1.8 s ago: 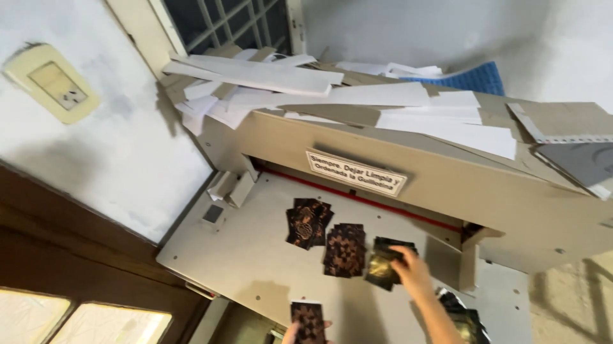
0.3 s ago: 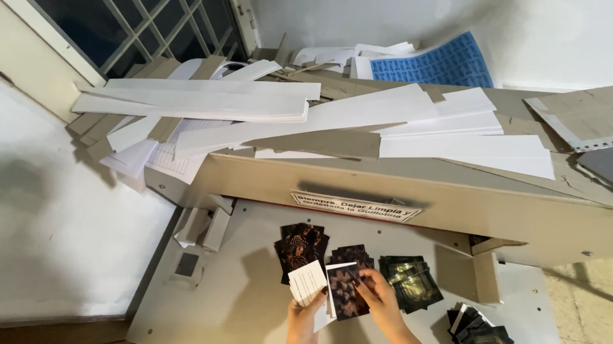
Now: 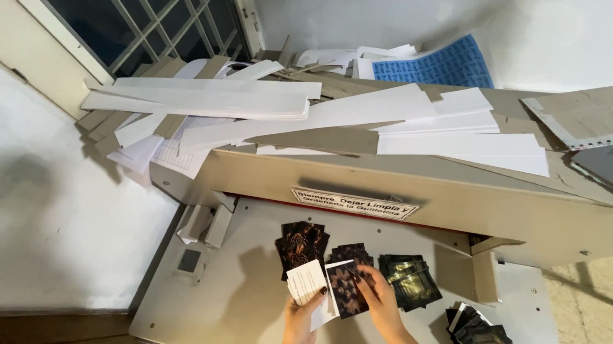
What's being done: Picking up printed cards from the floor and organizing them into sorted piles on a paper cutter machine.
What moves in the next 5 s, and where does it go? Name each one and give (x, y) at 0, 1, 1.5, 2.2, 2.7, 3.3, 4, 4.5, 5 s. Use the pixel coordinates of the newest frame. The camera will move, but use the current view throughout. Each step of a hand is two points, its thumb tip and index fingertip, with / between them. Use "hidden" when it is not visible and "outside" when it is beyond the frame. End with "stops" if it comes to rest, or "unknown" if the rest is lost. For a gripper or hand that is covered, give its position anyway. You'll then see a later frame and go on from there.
small bunch of printed cards: (309, 287) (337, 310) (306, 306) (307, 291) (316, 296) (343, 303) (358, 290) (369, 285) (363, 284)
butterfly-patterned cards: (347, 289) (347, 296) (366, 288) (351, 268) hidden hidden hidden hidden hidden
green-gold printed card: hidden hidden hidden hidden hidden hidden (376, 298) (409, 298) (398, 293)
left hand: (326, 294)/(320, 280) (352, 334)/(345, 321) (295, 296)/(318, 289) (320, 296)/(320, 286) (312, 288)/(334, 283) (341, 302)/(333, 289) (377, 301)/(368, 281) (376, 284)/(373, 279) (383, 296)/(369, 279)
right hand: (359, 278)/(356, 270) (373, 282)/(344, 289) (376, 285)/(369, 274) (348, 308)/(347, 299) (356, 303)/(356, 281) (354, 301)/(354, 281) (387, 297)/(388, 289) (430, 292)/(430, 282) (414, 289)/(418, 278)

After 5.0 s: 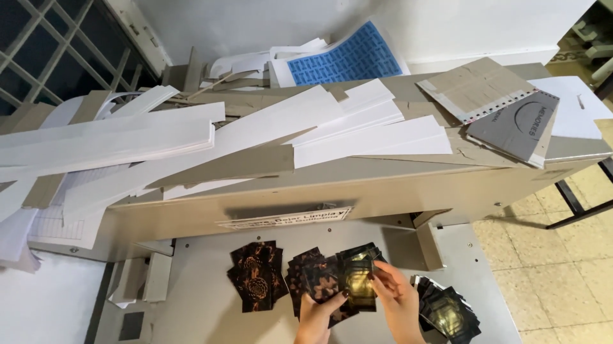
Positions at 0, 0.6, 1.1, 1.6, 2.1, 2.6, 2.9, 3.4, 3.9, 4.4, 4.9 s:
small bunch of printed cards: (326, 287) (328, 292) (328, 298) (322, 295) (263, 301) (283, 302) (276, 298) (263, 302) (264, 306) (256, 310) (306, 300)
green-gold printed card: (360, 284) (361, 282) (372, 269) (369, 268) (369, 268) hidden hidden hidden hidden hidden hidden
butterfly card with white text side: hidden hidden hidden hidden hidden (329, 265) (332, 258) (321, 238) (318, 237) (316, 240) hidden
left hand: (347, 292)/(330, 278) (343, 284)/(344, 279) (318, 277)/(340, 281) (318, 288)/(319, 282) (271, 299)/(264, 293) (288, 301)/(279, 290) (276, 301)/(271, 292) (263, 304)/(258, 298) (265, 305)/(259, 305) (259, 310)/(252, 308) (313, 302)/(303, 289)
right hand: (372, 276)/(374, 264) (377, 281)/(374, 273) (383, 271)/(388, 262) (338, 294)/(338, 285) (328, 273)/(331, 269) (339, 266)/(339, 271) (343, 269)/(343, 261) (332, 270)/(330, 264) (321, 248)/(332, 228) (330, 254)/(320, 253) (358, 292)/(363, 274)

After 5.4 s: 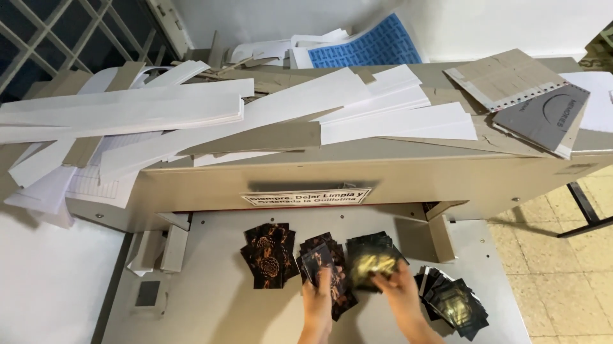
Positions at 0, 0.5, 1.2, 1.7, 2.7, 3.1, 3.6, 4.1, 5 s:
small bunch of printed cards: (319, 268) (318, 272) (258, 279) (231, 279) (227, 290) (219, 292) (222, 297) (315, 279) (330, 280)
black rose-design card: hidden hidden (328, 247) (280, 263) hidden hidden hidden hidden hidden
black rose-design cards: hidden hidden hidden hidden (274, 283) (272, 286) (279, 265) (272, 263) (272, 263)
left hand: (332, 267)/(336, 268) (331, 274)/(320, 262) (267, 276)/(259, 272) (237, 280)/(238, 277) (234, 277)/(229, 296) (230, 284)/(226, 282) (222, 287)/(215, 287) (306, 272)/(286, 265) (358, 293)/(347, 264)
right hand: (372, 277)/(382, 257) (338, 284)/(341, 279) (343, 246)/(343, 251) (294, 273)/(293, 260) (275, 279)/(275, 267) (278, 281)/(276, 268) (273, 275)/(279, 255) (340, 271)/(350, 252) (420, 301)/(439, 264)

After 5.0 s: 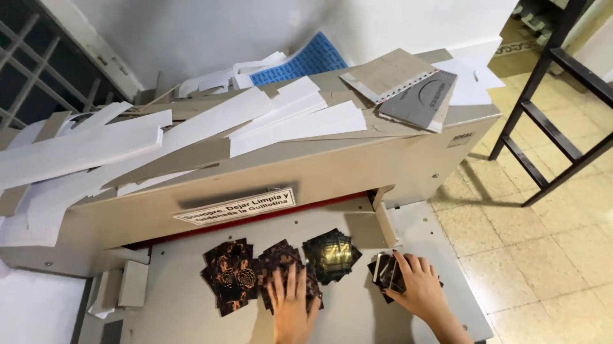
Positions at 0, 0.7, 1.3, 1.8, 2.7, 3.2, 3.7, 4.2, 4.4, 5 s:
thick stack of printed cards: (402, 275) (411, 284) (418, 293) outside (306, 294) (288, 286) (297, 277) (291, 274) stops
fan of green-gold cards: hidden hidden hidden hidden (330, 284) (335, 258) (332, 269) (332, 279) (332, 286) (329, 286)
left hand: (321, 294)/(304, 268) (386, 294)/(389, 253) (405, 295)/(399, 275) outside/(395, 334) (319, 289)/(314, 288) (307, 294)/(292, 281) (306, 279)/(292, 285) (308, 282)/(299, 278) (309, 280)/(295, 272) (300, 272)/(288, 287)
right hand: (384, 290)/(395, 252) (403, 298)/(396, 262) (405, 314)/(397, 267) outside/(355, 301) (342, 284)/(344, 282) (349, 255)/(349, 241) (343, 273)/(342, 267) (341, 274)/(342, 266) (338, 288)/(338, 274) (336, 284)/(338, 273)

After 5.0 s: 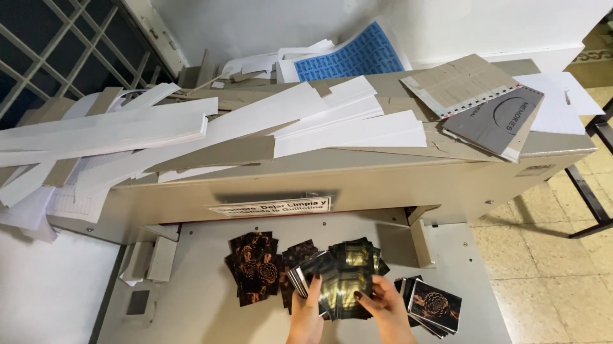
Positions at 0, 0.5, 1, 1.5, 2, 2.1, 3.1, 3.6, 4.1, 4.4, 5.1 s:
thick stack of printed cards: (314, 280) (313, 280) (310, 277) (316, 278) (301, 280) (300, 283) (306, 282) (258, 297) (263, 290) (283, 286) (278, 284)
fan of green-gold cards: (349, 291) (358, 278) (347, 293) (352, 286) (360, 275) (361, 276) (365, 269) stops
butterfly-patterned card: hidden hidden hidden hidden hidden hidden (321, 289) (285, 307) (294, 296) (309, 290) hidden
left hand: (323, 275)/(307, 285) (321, 277)/(317, 271) (328, 288)/(324, 268) (339, 308)/(334, 293) (319, 291)/(293, 270) (320, 291)/(295, 270) (325, 287)/(310, 268) (282, 299)/(266, 286) (276, 289)/(275, 286) (303, 288)/(300, 276) (300, 286)/(295, 277)
right hand: (357, 292)/(361, 281) (368, 287)/(380, 282) (354, 294)/(354, 278) (362, 285)/(355, 274) (373, 280)/(371, 260) (371, 277)/(372, 257) (339, 286)/(338, 289) (325, 278)/(328, 257) (313, 276)/(307, 268) (318, 283)/(314, 259) (334, 306)/(327, 274)

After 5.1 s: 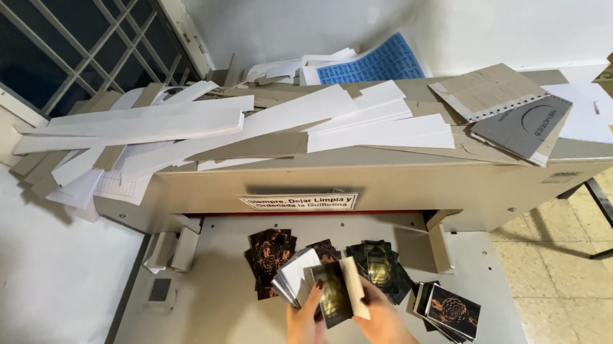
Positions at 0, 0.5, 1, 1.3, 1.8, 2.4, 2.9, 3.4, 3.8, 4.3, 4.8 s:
thick stack of printed cards: (299, 278) (279, 284) (283, 284) (291, 284) (297, 283) (288, 282) (287, 282) (277, 288) (286, 291) (317, 284) (337, 299)
green-gold card with text side: (332, 293) (312, 295) (318, 293) (330, 289) (337, 288) (335, 284) (330, 289) (339, 287) (387, 268) (392, 262) (392, 262)
left hand: (321, 280)/(314, 273) (301, 286)/(284, 281) (306, 284)/(288, 276) (314, 283)/(297, 276) (316, 290)/(298, 279) (309, 281)/(289, 270) (307, 284)/(290, 275) (290, 285)/(273, 280) (305, 293)/(283, 283) (333, 290)/(320, 284) (342, 290)/(360, 287)
right hand: (351, 304)/(345, 273) (345, 289)/(343, 258) (328, 292)/(324, 276) (338, 284)/(340, 255) (328, 305)/(335, 257) (352, 284)/(345, 254) (347, 296)/(341, 282) (351, 296)/(351, 297) (397, 289)/(386, 280) (366, 287)/(368, 269) (351, 303)/(348, 267)

